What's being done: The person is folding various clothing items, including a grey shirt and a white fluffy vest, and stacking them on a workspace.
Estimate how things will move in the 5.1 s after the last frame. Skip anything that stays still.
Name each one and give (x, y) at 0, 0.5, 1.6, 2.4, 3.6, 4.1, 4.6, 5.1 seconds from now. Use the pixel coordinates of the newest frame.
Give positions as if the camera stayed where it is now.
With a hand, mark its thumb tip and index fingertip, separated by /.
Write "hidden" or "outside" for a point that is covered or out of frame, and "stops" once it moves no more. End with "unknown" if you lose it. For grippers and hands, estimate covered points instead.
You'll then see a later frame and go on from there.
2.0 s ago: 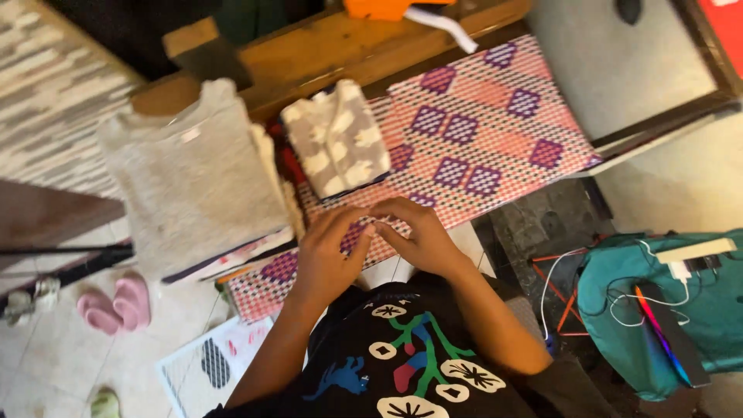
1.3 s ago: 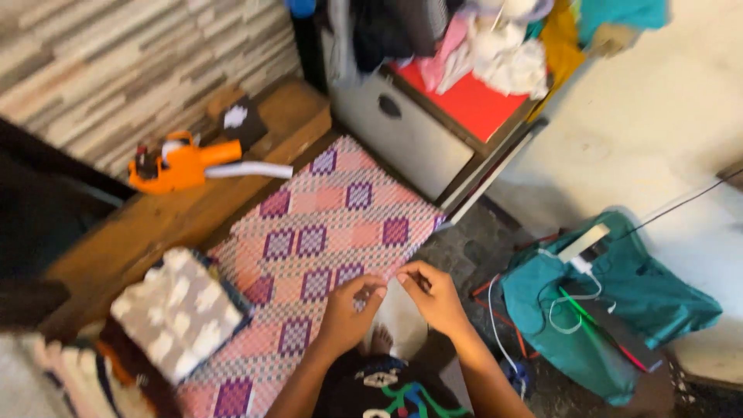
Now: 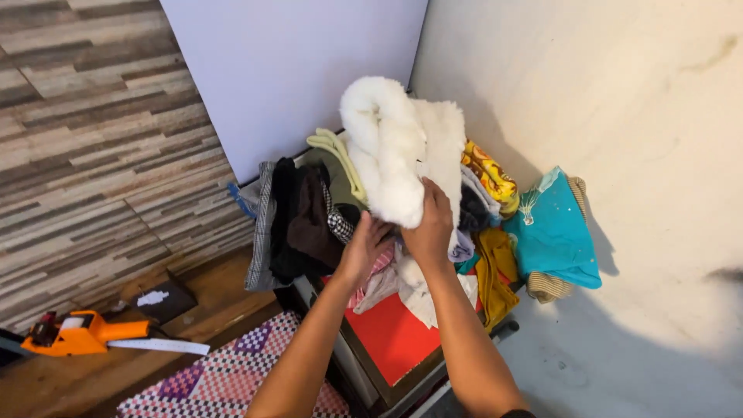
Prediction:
white fluffy vest: (401, 151) (414, 196) outside outside outside outside outside outside
left hand: (363, 209)/(382, 207) (379, 246)/(388, 245) outside outside outside outside outside outside
right hand: (405, 206)/(422, 180) (398, 310)/(411, 273) outside outside outside outside/(336, 401) outside outside

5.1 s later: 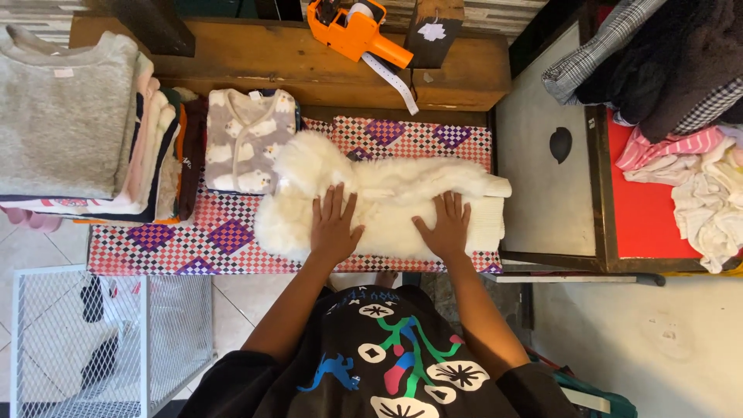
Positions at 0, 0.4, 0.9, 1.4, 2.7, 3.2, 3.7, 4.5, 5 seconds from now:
white fluffy vest: (383, 203) (385, 205) (385, 204) (385, 204) (373, 202) (359, 190) (365, 188) (373, 188) (377, 188)
left hand: (364, 228)/(354, 195) (367, 228)/(357, 196) (368, 228)/(358, 196) (367, 227)/(358, 195) (277, 198)/(270, 182) (337, 212)/(331, 204) (334, 177)/(332, 151) (314, 234)/(313, 215) (342, 222)/(333, 198)
right hand: (413, 219)/(435, 200) (416, 218)/(436, 199) (416, 217)/(435, 201) (416, 218)/(435, 200) (416, 202)/(423, 176) (403, 184)/(403, 168) (414, 207)/(411, 186) (455, 209)/(460, 187) (427, 213)/(438, 190)

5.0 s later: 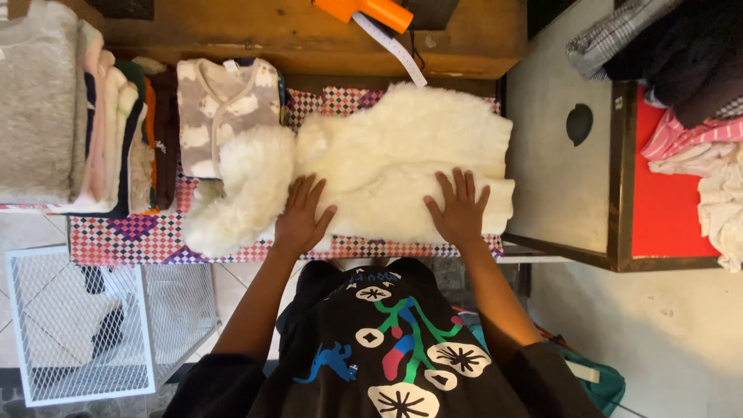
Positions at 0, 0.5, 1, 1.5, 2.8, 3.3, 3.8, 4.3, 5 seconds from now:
white fluffy vest: (371, 172) (369, 172) (362, 192) (357, 195) (362, 179) (359, 182) (365, 180) (363, 183) (352, 205)
left hand: (334, 210)/(323, 183) (313, 142)/(289, 109) (294, 165)/(295, 142) (307, 154)/(300, 136) (302, 197)/(300, 182) (299, 210)/(301, 190) (330, 209)/(323, 174) (327, 170)/(293, 132) (294, 162)/(278, 169)
right hand: (426, 198)/(438, 172) (453, 131)/(462, 87) (467, 205)/(462, 193) (442, 210)/(442, 184) (427, 194)/(441, 168) (405, 202)/(424, 173) (422, 194)/(435, 164) (447, 148)/(456, 116) (452, 216)/(453, 215)

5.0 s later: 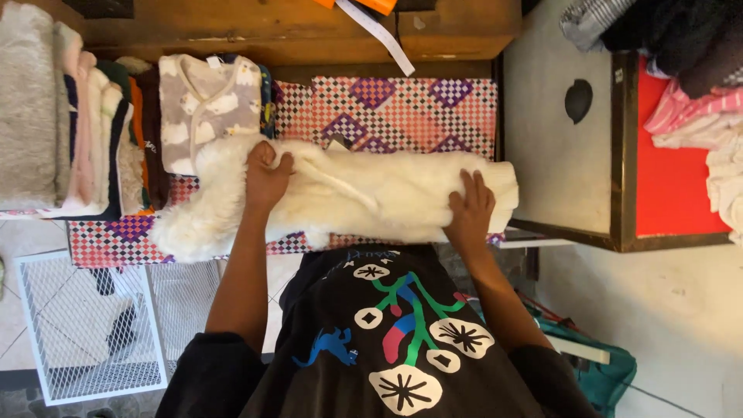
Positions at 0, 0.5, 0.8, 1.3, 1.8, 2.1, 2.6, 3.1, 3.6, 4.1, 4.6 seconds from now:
white fluffy vest: (348, 195) (354, 195) (347, 199) (341, 194) (350, 195) (353, 202) (366, 200) (377, 194) (376, 197) (377, 196) (371, 193)
left hand: (288, 153)/(272, 162) (373, 202)/(373, 171) (393, 214)/(397, 184) (334, 206)/(335, 187) (220, 213)/(201, 210) (230, 210)/(210, 178) (320, 206)/(334, 170) (372, 205)/(371, 187) (424, 236)/(421, 196) (431, 238)/(425, 195) (408, 182)/(409, 164)
right hand: (451, 201)/(452, 200) (417, 231)/(438, 210) (417, 197)/(441, 173) (367, 197)/(372, 167) (303, 194)/(309, 175) (299, 203)/(304, 193) (350, 204)/(366, 171) (467, 196)/(507, 194) (470, 191)/(496, 203) (486, 185)/(503, 193) (439, 191)/(464, 172)

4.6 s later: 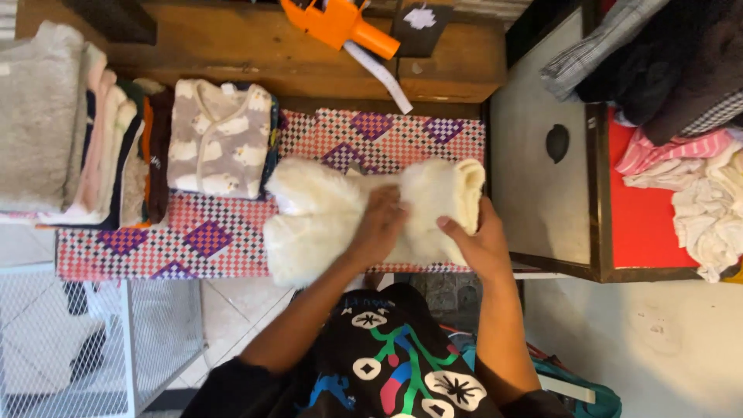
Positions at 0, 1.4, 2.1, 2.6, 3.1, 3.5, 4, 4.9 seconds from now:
white fluffy vest: (371, 217) (333, 223) (370, 212) (367, 226) (369, 225) (371, 214) (364, 209) (363, 208)
left hand: (406, 208)/(407, 192) (298, 231)/(299, 222) (298, 205)/(331, 213) (334, 183)/(302, 168) (362, 176)/(348, 186) (344, 188)/(331, 187) (330, 175)/(344, 179) (343, 197)/(312, 187)
right hand: (437, 217)/(459, 202) (359, 205)/(404, 182) (331, 284)/(364, 273) (386, 210)/(404, 193) (403, 174)/(406, 179) (428, 156)/(395, 159) (424, 151)/(400, 156) (379, 184)/(404, 200)

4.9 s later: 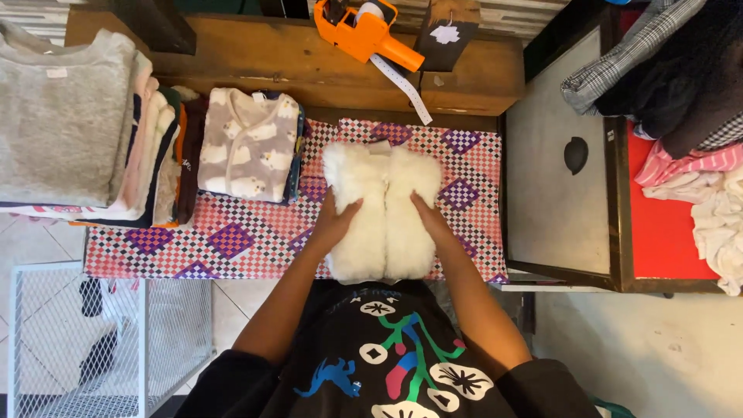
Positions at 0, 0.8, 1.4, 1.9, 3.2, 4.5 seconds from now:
white fluffy vest: (381, 211) (385, 208) (382, 215) (385, 217) (255, 124) (320, 154)
left hand: (362, 199)/(331, 190) (323, 207)/(330, 208) (370, 209)/(367, 183) (372, 222)/(340, 193) (201, 108)/(192, 98) (273, 148)/(266, 137)
right hand: (398, 187)/(420, 205) (425, 191)/(419, 207) (391, 210)/(394, 185) (392, 223)/(418, 193) (269, 129)/(292, 103) (319, 164)/(361, 129)

